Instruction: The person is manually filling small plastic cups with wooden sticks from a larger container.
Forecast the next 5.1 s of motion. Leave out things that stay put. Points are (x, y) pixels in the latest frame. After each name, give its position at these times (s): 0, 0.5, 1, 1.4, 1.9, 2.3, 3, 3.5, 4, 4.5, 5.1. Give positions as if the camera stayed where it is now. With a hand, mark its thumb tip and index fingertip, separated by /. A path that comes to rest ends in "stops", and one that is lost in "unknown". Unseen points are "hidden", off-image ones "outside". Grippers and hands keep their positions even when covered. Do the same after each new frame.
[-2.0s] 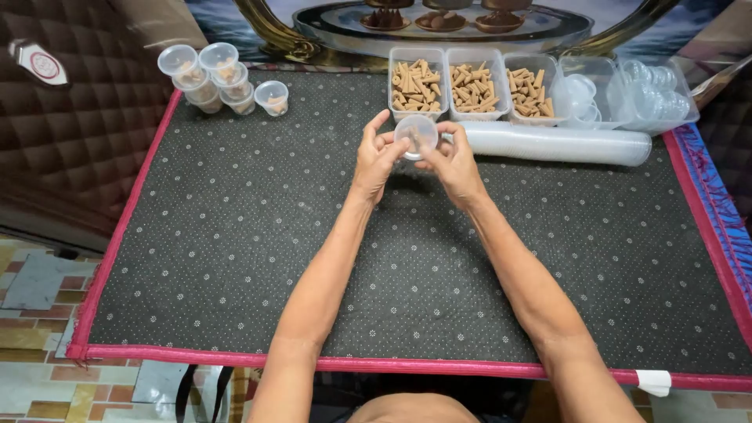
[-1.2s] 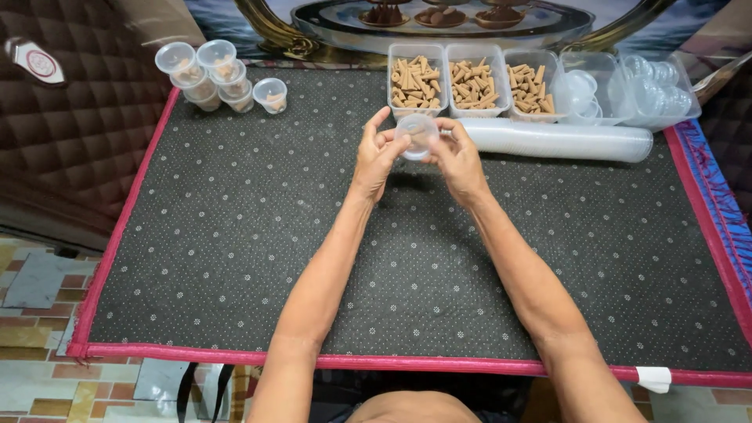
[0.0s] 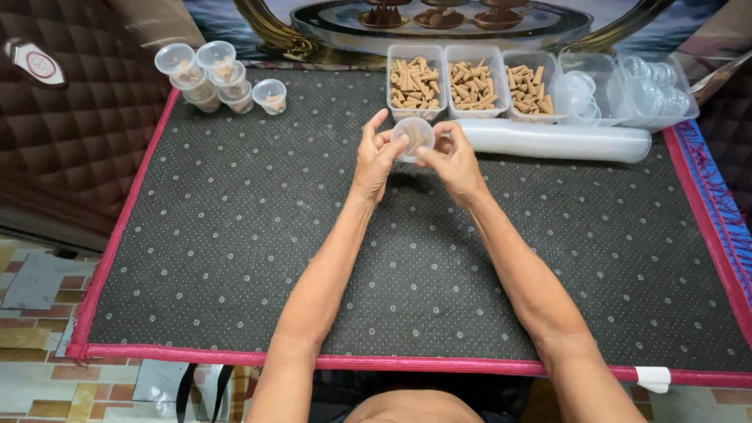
lidded clear plastic cup with sticks: (412, 139) (419, 139) (405, 150) (406, 154) (407, 154) (406, 154) (289, 112) (264, 83) (263, 86) (263, 87) (273, 86)
left hand: (409, 137)/(386, 110) (424, 169)/(410, 121) (410, 173)/(399, 143) (407, 174)/(398, 150) (409, 175)/(399, 153) (408, 174)/(399, 153) (292, 132)/(276, 111) (268, 105)/(249, 86) (267, 108)/(252, 92) (268, 109)/(252, 93) (288, 129)/(275, 117)
right hand: (416, 146)/(428, 128) (436, 130)/(431, 124) (405, 168)/(416, 142) (403, 172)/(413, 152) (403, 174)/(412, 151) (402, 173)/(411, 151) (294, 130)/(299, 104) (269, 101)/(274, 77) (269, 103)/(272, 80) (271, 105)/(272, 84) (312, 148)/(310, 125)

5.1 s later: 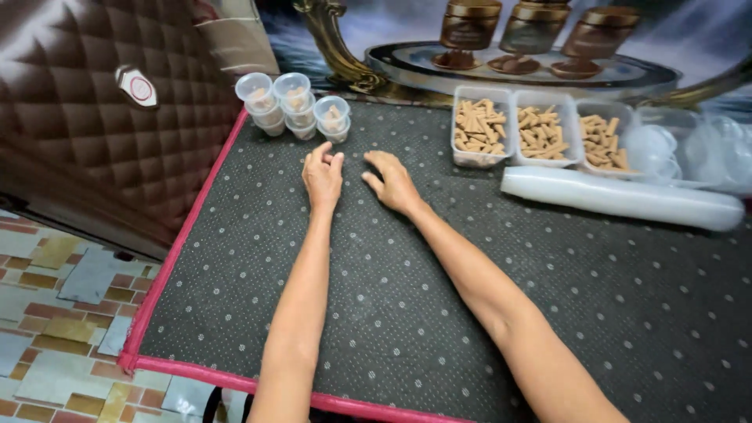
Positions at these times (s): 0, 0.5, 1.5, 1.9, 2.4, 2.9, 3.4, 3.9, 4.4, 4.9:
open clear plastic cup: hidden hidden hidden hidden (519, 176) (510, 175) (492, 194) (497, 206) stops
left hand: (341, 154)/(330, 142) (432, 194)/(431, 185) (481, 217)/(479, 208) (481, 217)/(480, 209) (515, 200)/(516, 158) (512, 192)/(507, 163) (492, 206)/(486, 166) (496, 219)/(490, 216) (489, 227)/(482, 185) (489, 228)/(479, 187)
right hand: (364, 175)/(364, 153) (454, 220)/(453, 210) (507, 225)/(508, 213) (508, 224)/(509, 213) (518, 212)/(535, 182) (517, 212)/(539, 179) (514, 215)/(524, 185) (504, 218)/(504, 206) (500, 223)/(513, 193) (500, 222)/(512, 192)

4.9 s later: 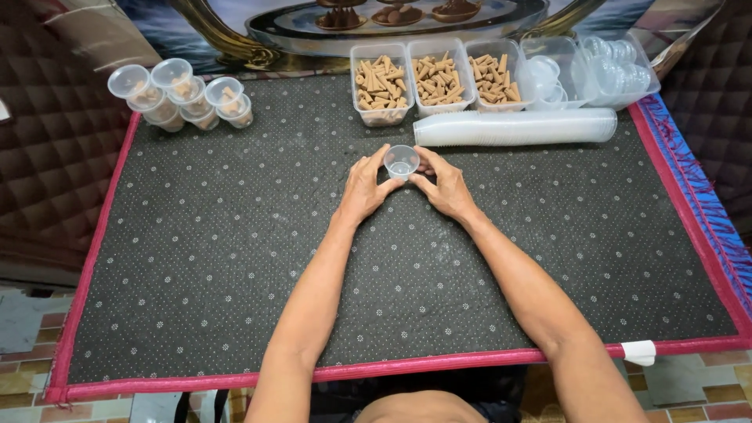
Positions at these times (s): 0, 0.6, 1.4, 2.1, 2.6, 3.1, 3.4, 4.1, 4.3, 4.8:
small brown wooden stick: hidden hidden hidden hidden hidden (492, 61) (413, 145) (400, 167) stops
right hand: (408, 177)/(413, 146) (408, 182)/(415, 144) (484, 95)/(481, 86) (482, 97)/(478, 87) (478, 96)/(477, 88) (494, 63)/(488, 52) (421, 146)/(421, 141) (411, 172)/(414, 145) stops

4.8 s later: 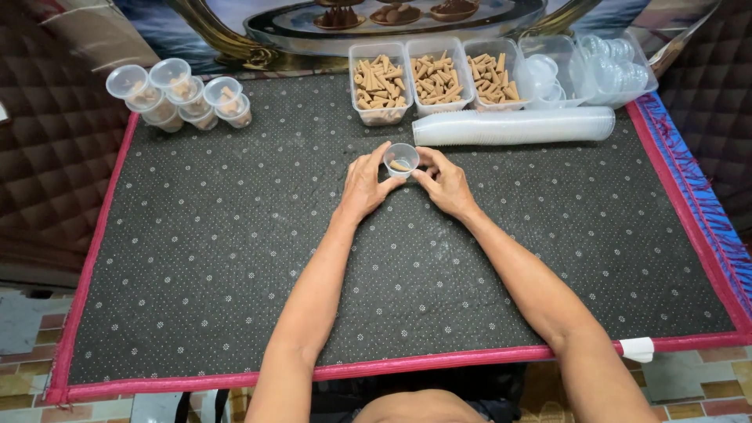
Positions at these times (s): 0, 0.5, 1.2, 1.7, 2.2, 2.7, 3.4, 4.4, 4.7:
small brown wooden stick: hidden hidden hidden (493, 73) (409, 159) (404, 165) (401, 169) hidden hidden
right hand: (412, 173)/(415, 147) (421, 163)/(416, 144) (491, 86)/(491, 84) (499, 70)/(498, 73) (412, 158)/(415, 156) (412, 175)/(415, 143) (409, 177)/(412, 154) (457, 90)/(445, 77) (451, 91)/(455, 90)

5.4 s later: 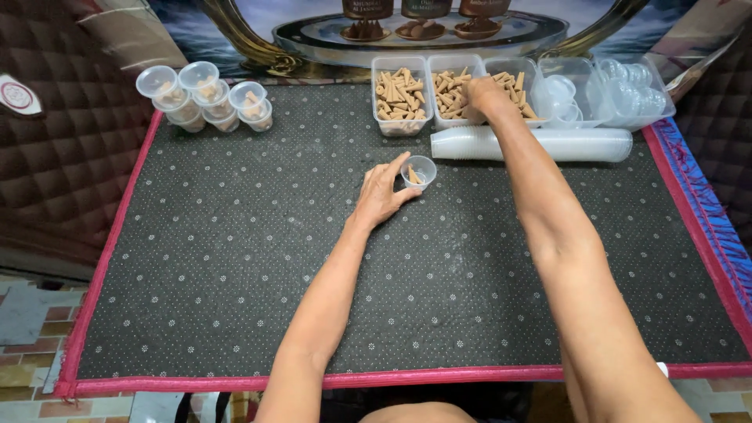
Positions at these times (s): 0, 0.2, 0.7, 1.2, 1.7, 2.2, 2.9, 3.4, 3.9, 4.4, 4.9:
open clear plastic cup: (418, 173) (418, 173) (418, 174) (417, 172) (416, 172) (416, 172) (402, 166) (392, 162) (391, 163) (416, 173) (416, 172)
small brown wooden stick: hidden (464, 78) (420, 164) (422, 177) (418, 176) (418, 177) hidden hidden hidden hidden hidden
small brown wooden stick: hidden hidden hidden hidden hidden hidden hidden hidden (409, 93) (429, 160) (413, 175)
left hand: (419, 194)/(410, 154) (419, 195)/(410, 153) (421, 197)/(410, 156) (417, 192)/(407, 152) (422, 195)/(406, 154) (421, 194)/(405, 155) (409, 186)/(391, 152) (400, 182)/(377, 147) (399, 183)/(377, 148) (420, 195)/(407, 158) (420, 195)/(407, 160)
right hand: (472, 111)/(469, 108) (477, 102)/(465, 102) (427, 168)/(427, 161) (428, 188)/(432, 153) (423, 188)/(427, 165) (423, 187)/(427, 165) (433, 146)/(433, 142) (418, 94)/(424, 89) (419, 89)/(418, 97) (428, 161)/(428, 154) (433, 169)/(430, 163)

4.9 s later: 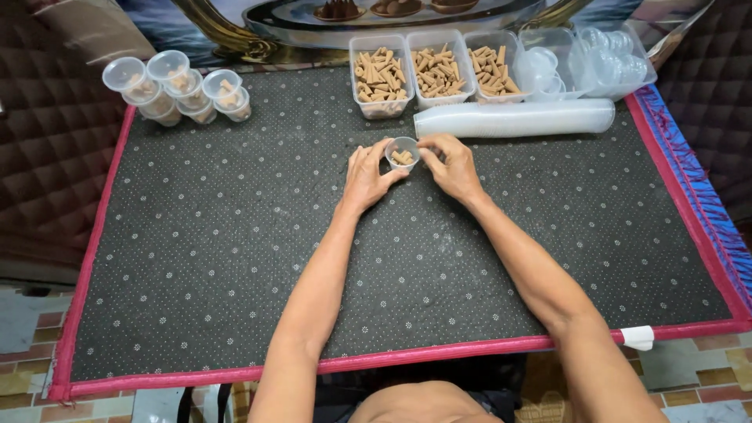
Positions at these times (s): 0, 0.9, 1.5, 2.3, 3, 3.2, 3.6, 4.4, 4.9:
right hand: (419, 150)/(415, 143) (413, 167)/(417, 142) (412, 167)/(415, 143) (411, 167)/(414, 144) (426, 157)/(423, 138) (512, 81)/(516, 71) (539, 75)/(553, 61) (565, 84)/(550, 74) (563, 67)/(564, 59)

